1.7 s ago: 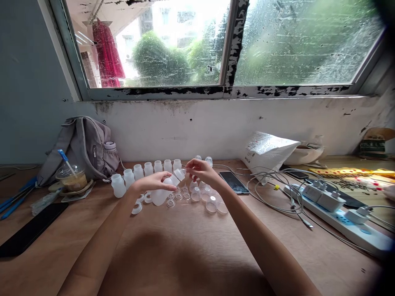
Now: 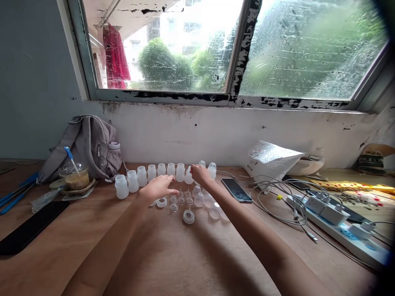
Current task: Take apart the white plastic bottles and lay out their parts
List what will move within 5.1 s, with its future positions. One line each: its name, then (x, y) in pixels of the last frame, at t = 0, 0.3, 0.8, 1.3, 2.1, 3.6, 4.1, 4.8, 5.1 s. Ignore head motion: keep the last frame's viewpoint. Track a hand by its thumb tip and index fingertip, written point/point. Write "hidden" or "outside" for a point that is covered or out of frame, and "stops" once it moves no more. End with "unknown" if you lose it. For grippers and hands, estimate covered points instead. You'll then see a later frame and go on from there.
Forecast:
white screw ring: (188, 217) (188, 217) (189, 217) (177, 218) (176, 223) (156, 215) (152, 212) stops
clear bottle nipple: (189, 212) (189, 212) (189, 212) (178, 215) (178, 220) (185, 209) stops
left hand: (180, 191)/(176, 182) (177, 189)/(173, 180) (180, 184)/(180, 188) (174, 222)/(175, 217) (176, 229)/(178, 219) (158, 218)/(156, 218) (153, 215)/(150, 214) (154, 211)/(152, 210) (154, 211)/(154, 210)
right hand: (192, 171)/(192, 172) (191, 169)/(191, 169) (183, 203)/(190, 202) (181, 221)/(180, 217) (183, 228)/(180, 226) (190, 214)/(186, 207) (189, 216)/(182, 209) (188, 213)/(181, 209) (187, 209)/(180, 209)

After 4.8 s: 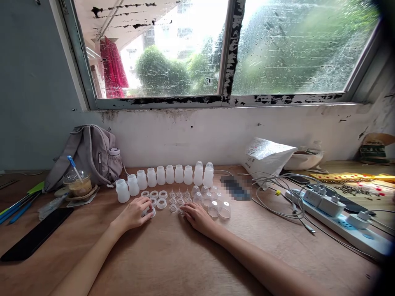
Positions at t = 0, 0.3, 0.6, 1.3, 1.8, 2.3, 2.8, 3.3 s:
white plastic bottle body: (198, 176) (198, 176) (198, 176) (196, 175) (172, 223) (170, 228) (157, 226) (163, 212)
clear dome cap: (199, 164) (199, 164) (199, 164) (198, 163) (189, 213) (193, 211) (216, 186) (202, 206)
white screw ring: (199, 169) (199, 169) (199, 169) (197, 167) (183, 216) (185, 215) (173, 210) (172, 200)
clear bottle nipple: hidden hidden hidden hidden hidden (192, 212) (178, 206) (176, 196)
left hand: (153, 213)/(152, 211) (153, 212)/(153, 211) (154, 212)/(157, 209) (160, 214)/(166, 210) (175, 229)/(172, 207) (176, 225)/(178, 222) (162, 212)/(168, 220) (168, 213)/(167, 205)
right hand: (187, 213)/(179, 209) (185, 209)/(179, 210) (185, 207)/(179, 203) (196, 166)/(198, 161) (191, 217)/(191, 209) (195, 214)/(196, 208) (216, 189)/(218, 180) (199, 208)/(198, 200)

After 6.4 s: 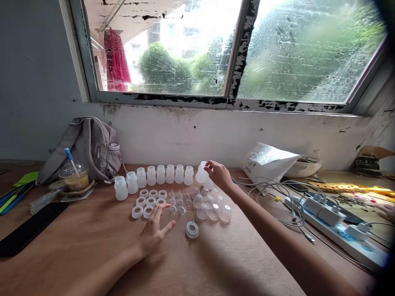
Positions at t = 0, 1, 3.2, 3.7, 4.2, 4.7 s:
white screw ring: (192, 230) (193, 227) (180, 219) (164, 208) stops
clear bottle nipple: (193, 225) (193, 223) (191, 215) (190, 209) stops
left hand: (173, 221)/(171, 206) (196, 239)/(194, 221) (180, 219)/(177, 217) (165, 208)/(165, 205) (163, 210)/(160, 207) (164, 211)/(161, 206)
right hand: (206, 168)/(205, 167) (190, 218)/(195, 218) (194, 218)/(191, 215) (192, 210)/(191, 208) (192, 208)/(192, 206) (204, 173)/(203, 165)

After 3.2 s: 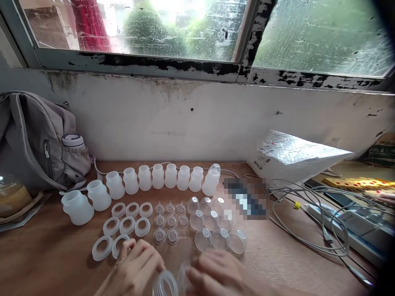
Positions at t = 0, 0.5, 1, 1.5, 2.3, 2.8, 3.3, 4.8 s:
white plastic bottle body: (210, 183) (210, 183) (210, 183) (210, 183) (201, 194) (164, 267) outside (167, 281)
white screw ring: (165, 285) (141, 246) (138, 247) stops
clear bottle nipple: (185, 278) (184, 237) stops
clear dome cap: (215, 169) (215, 169) (215, 169) (215, 169) (222, 175) (191, 274) (219, 289) (202, 248)
white screw ring: (214, 174) (214, 174) (214, 174) (214, 174) (215, 180) (174, 272) outside outside
clear bottle nipple: hidden hidden hidden hidden (218, 176) (187, 274) outside outside
left hand: (165, 286)/(159, 276) (141, 249)/(144, 238) (139, 253)/(136, 243) (141, 253)/(137, 241) (156, 247)/(157, 214) (171, 290)/(175, 265) outside outside
right hand: (192, 289)/(185, 279) (187, 239)/(185, 236) (187, 236)/(187, 234) (207, 184)/(205, 170) (221, 186)/(216, 168) outside/(182, 272) outside/(226, 283) outside/(192, 291)

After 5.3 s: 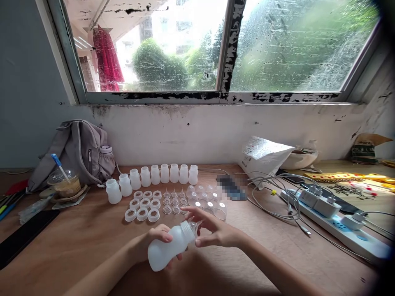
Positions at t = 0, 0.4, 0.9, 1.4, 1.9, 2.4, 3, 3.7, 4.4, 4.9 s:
white plastic bottle body: (166, 249) (167, 247) (168, 245) (164, 218) (173, 210) (184, 222) (212, 174) (203, 176) stops
white screw ring: (188, 232) (187, 230) (187, 227) (195, 217) (188, 235) (188, 235) (188, 235) (187, 234) (179, 235) (176, 236)
clear bottle nipple: (195, 226) (193, 225) (193, 221) (197, 211) (188, 229) (188, 229) (188, 229) (188, 229) (180, 230) (179, 233)
left hand: (171, 239)/(184, 249) (173, 239)/(181, 249) (174, 235)/(182, 244) (164, 210)/(174, 213) (169, 215)/(170, 206) (180, 230)/(178, 217) (185, 250)/(189, 227) (183, 247)/(188, 234) (180, 242)/(180, 227) (180, 241)/(181, 229)
right hand: (194, 242)/(184, 217) (193, 217)/(202, 227) (195, 213)/(198, 219) (197, 209)/(201, 213) (191, 220)/(189, 210) (191, 226)/(190, 211) (213, 177)/(219, 168) (201, 175)/(206, 169) (182, 233)/(181, 227) (185, 233)/(182, 232)

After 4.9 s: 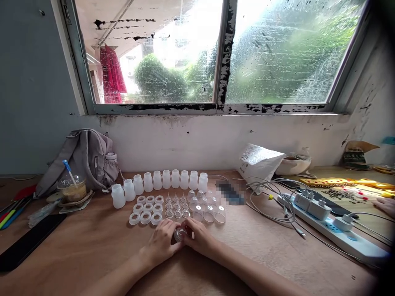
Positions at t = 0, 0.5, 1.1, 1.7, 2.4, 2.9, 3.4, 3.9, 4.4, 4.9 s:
white screw ring: (156, 219) (156, 219) (156, 219) (156, 219) (157, 218) (161, 213) (170, 227) (169, 232) (173, 230) (183, 221)
white screw ring: (179, 235) (168, 234) (126, 209) stops
clear bottle nipple: (181, 233) (185, 236) (177, 230) (170, 225) (170, 222) (168, 230) (171, 227) (170, 229) (173, 225) (183, 218)
left hand: (183, 242)/(183, 230) (170, 238)/(174, 228) (129, 210)/(128, 211) (132, 206)/(133, 202) (155, 227)/(158, 217) (160, 219)/(162, 210) (170, 235)/(171, 222) (171, 239)/(169, 225) (173, 218)/(174, 222) (183, 221)/(182, 219)
right hand: (187, 234)/(185, 233) (190, 239)/(181, 235) (185, 229)/(181, 223) (180, 236)/(173, 230) (178, 241)/(170, 229) (179, 246)/(169, 238) (184, 230)/(178, 230) (184, 231)/(178, 232) (183, 232)/(178, 218) (188, 219)/(186, 215)

